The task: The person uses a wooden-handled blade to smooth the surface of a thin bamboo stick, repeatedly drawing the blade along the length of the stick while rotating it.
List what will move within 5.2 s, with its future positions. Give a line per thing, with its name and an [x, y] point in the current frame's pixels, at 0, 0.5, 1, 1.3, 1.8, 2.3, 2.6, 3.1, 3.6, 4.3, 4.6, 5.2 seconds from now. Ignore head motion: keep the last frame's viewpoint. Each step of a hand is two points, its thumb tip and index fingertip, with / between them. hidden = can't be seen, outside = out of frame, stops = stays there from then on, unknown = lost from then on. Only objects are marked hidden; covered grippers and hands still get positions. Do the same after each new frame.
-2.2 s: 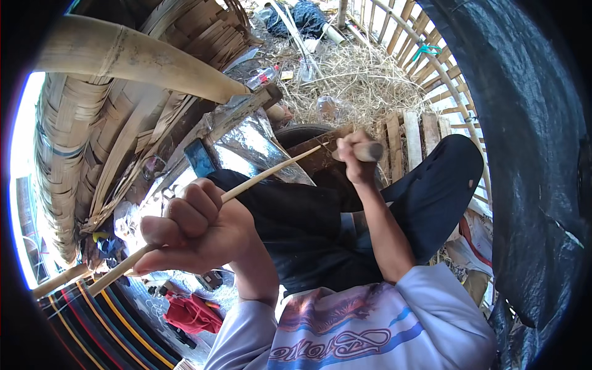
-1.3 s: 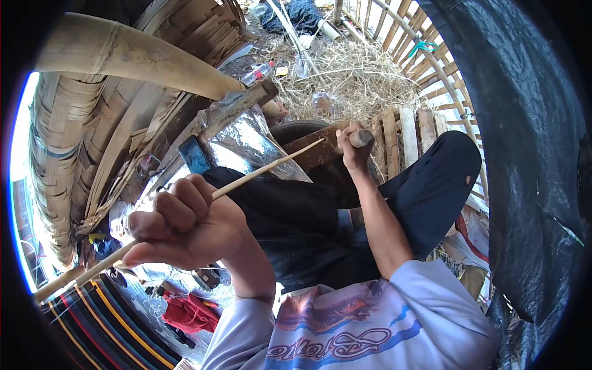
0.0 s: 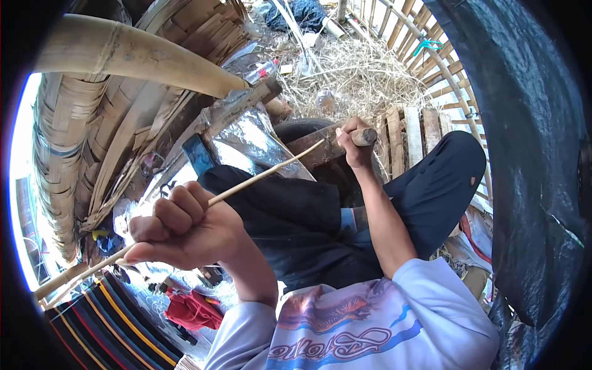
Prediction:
thin bamboo stick: [225, 194] [226, 194] [222, 194] [217, 185] [230, 194] [232, 193] [226, 193] [227, 195] [225, 192] [218, 186] [224, 190] [260, 234]
wooden-handled knife: [354, 138] [357, 135] [367, 154] [375, 161] [383, 182] [365, 153] [363, 147] [356, 147] [366, 148] [367, 138] [375, 140] [367, 145]
left hand: [125, 258]/[166, 231] [126, 259]/[166, 233] [123, 251]/[161, 230] [116, 240]/[153, 221] [127, 260]/[170, 238] [129, 261]/[172, 239] [124, 259]/[169, 236] [125, 255]/[167, 234] [122, 252]/[166, 231] [120, 238]/[160, 219] [129, 246]/[161, 226] [205, 329]/[228, 298]
right hand: [342, 131]/[346, 137] [344, 131]/[350, 136] [359, 146]/[367, 151] [408, 144]/[407, 152] [402, 178]/[406, 182] [353, 148]/[361, 150] [350, 141]/[360, 148] [344, 139]/[350, 144] [356, 135]/[360, 147] [365, 117]/[371, 124] [368, 120]/[374, 125] [371, 130]/[373, 135]

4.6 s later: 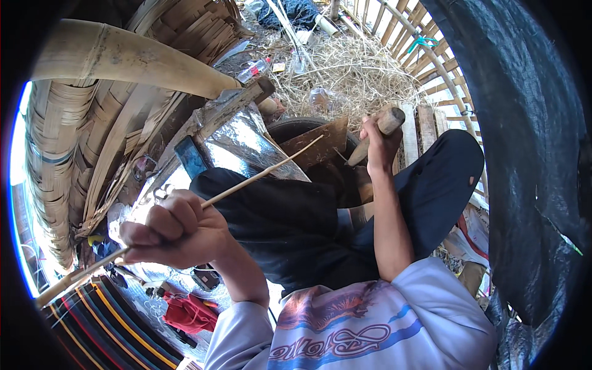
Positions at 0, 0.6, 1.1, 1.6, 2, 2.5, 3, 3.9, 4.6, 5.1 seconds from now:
thin bamboo stick: [218, 198] [257, 242] [252, 242] [249, 244] [250, 241] [254, 241] [254, 244] [248, 248] [243, 243] [237, 250]
wooden-handled knife: [371, 140] [363, 146] [352, 140] [352, 141] [359, 144] [354, 138] [346, 146] [353, 147] [350, 140] [350, 142]
left hand: [124, 260]/[155, 238] [206, 341]/[228, 308] [202, 336]/[220, 304] [195, 334]/[214, 302] [197, 330]/[214, 300] [202, 334]/[218, 299] [209, 343]/[229, 303] [196, 332]/[222, 304] [186, 323]/[214, 299] [181, 320]/[205, 296]
right hand: [363, 120]/[370, 125] [367, 130]/[369, 135] [344, 128]/[349, 133] [340, 129]/[342, 135] [354, 131]/[354, 137] [339, 128]/[344, 133] [332, 139]/[336, 143] [346, 137]/[348, 142] [338, 129]/[342, 134] [344, 130]/[347, 132]

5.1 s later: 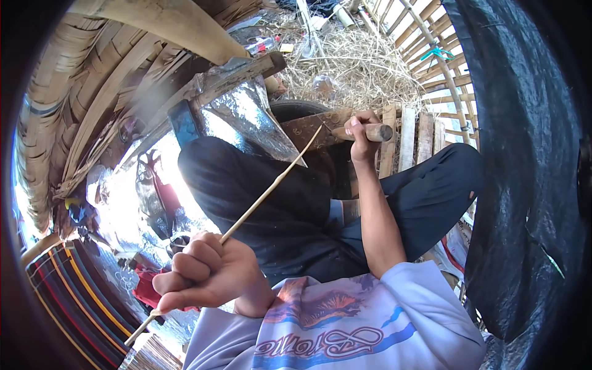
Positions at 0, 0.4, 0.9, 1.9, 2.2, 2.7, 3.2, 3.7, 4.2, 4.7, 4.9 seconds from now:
thin bamboo stick: [232, 229] [227, 224] [239, 220] [251, 230] [249, 233] [245, 232] [241, 232] [239, 230] [250, 236] [244, 237] [243, 234]
wooden-handled knife: [358, 132] [361, 134] [362, 134] [357, 133] [352, 132] [355, 130] [353, 133] [350, 129] [366, 133] [377, 208] [359, 188]
left hand: [161, 308]/[190, 280] [152, 298]/[182, 272] [161, 311]/[190, 275] [189, 335]/[211, 292] [188, 333]/[211, 292] unknown
right hand: [354, 119]/[356, 122] [361, 122]/[359, 125] [357, 122]/[358, 126] [340, 119]/[343, 124] [336, 125]/[341, 128] [335, 124]/[341, 127] [337, 124]/[343, 130] [337, 122]/[342, 128] [351, 116]/[355, 124] [431, 224]/[425, 215] [366, 187]/[371, 186]

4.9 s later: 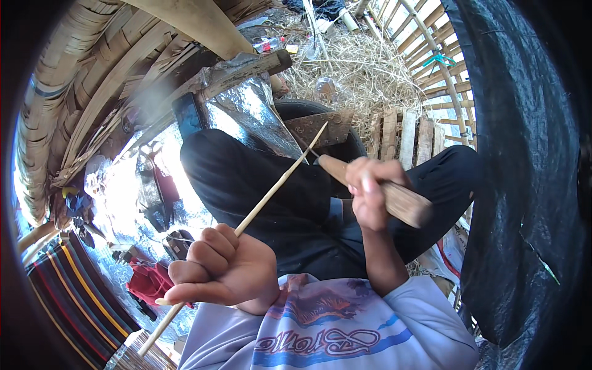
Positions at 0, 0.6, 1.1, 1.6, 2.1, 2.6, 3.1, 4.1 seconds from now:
thin bamboo stick: [245, 223] [250, 219] [258, 219] [262, 220] [265, 229] [266, 228] [266, 228] [239, 218]
wooden-handled knife: [362, 182] [364, 184] [355, 146] [356, 140] [371, 148] [363, 162] [355, 157] [352, 141]
left hand: [169, 305]/[206, 277] [167, 302]/[212, 280] [181, 308]/[218, 274] [195, 320]/[230, 283] [221, 333]/[245, 294] unknown
right hand: [369, 181]/[374, 180] [350, 183]/[358, 180] [346, 139]/[350, 140] [350, 130]/[353, 133] [370, 135]/[371, 139] [351, 152]/[356, 155] [338, 149]/[347, 152] [339, 128]/[344, 133]

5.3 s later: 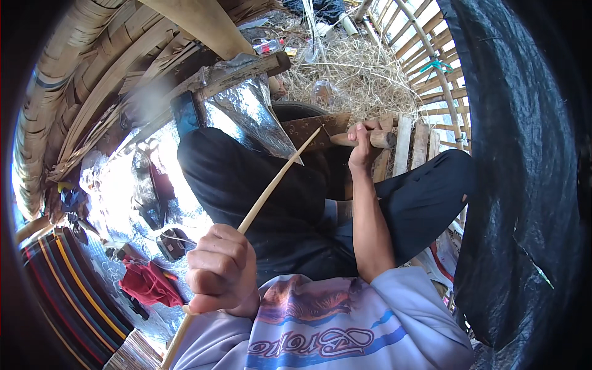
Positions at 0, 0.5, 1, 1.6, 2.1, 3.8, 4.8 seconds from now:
thin bamboo stick: [249, 219] [245, 209] [248, 205] [257, 196] [254, 197] [237, 197] [245, 200]
left hand: [186, 315]/[220, 280] [173, 293]/[210, 268] [174, 283]/[216, 262] [178, 281]/[222, 262] [173, 281]/[221, 257] [150, 256]/[191, 248] [159, 262]/[202, 251]
right hand: [361, 123]/[364, 129] [361, 120]/[363, 125] [365, 124]/[367, 128] [341, 126]/[343, 132] [360, 127]/[359, 131] [341, 121]/[345, 130] [345, 123]/[349, 130]

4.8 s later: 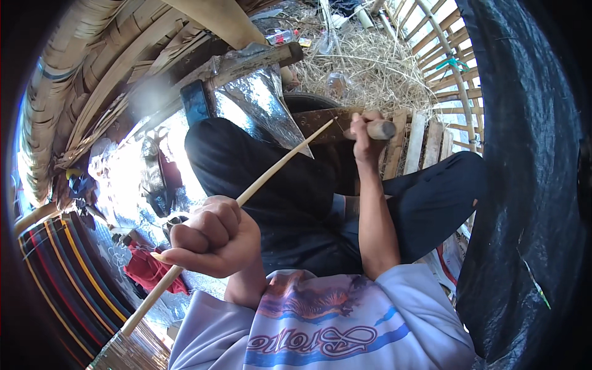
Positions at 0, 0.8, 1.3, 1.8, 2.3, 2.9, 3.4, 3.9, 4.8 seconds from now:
thin bamboo stick: [247, 194] [246, 195] [243, 190] [248, 193] [251, 191] [247, 193] [248, 192] [248, 191] [234, 185]
wooden-handled knife: [368, 130] [369, 131] [371, 132] [356, 135] [359, 127] [371, 130] [376, 132] [381, 133] [370, 124]
left hand: [158, 255]/[202, 245] [160, 254]/[203, 245] [157, 253]/[201, 241] [164, 261]/[210, 251] [168, 259]/[213, 250] [166, 260]/[212, 246] unknown
right hand: [355, 117]/[359, 124] [356, 115]/[359, 125] [363, 116]/[365, 125] [342, 120]/[347, 125] [344, 114]/[350, 122] [360, 113]/[363, 123] [364, 112]/[367, 122] [367, 113]/[371, 120] [360, 106]/[365, 115]

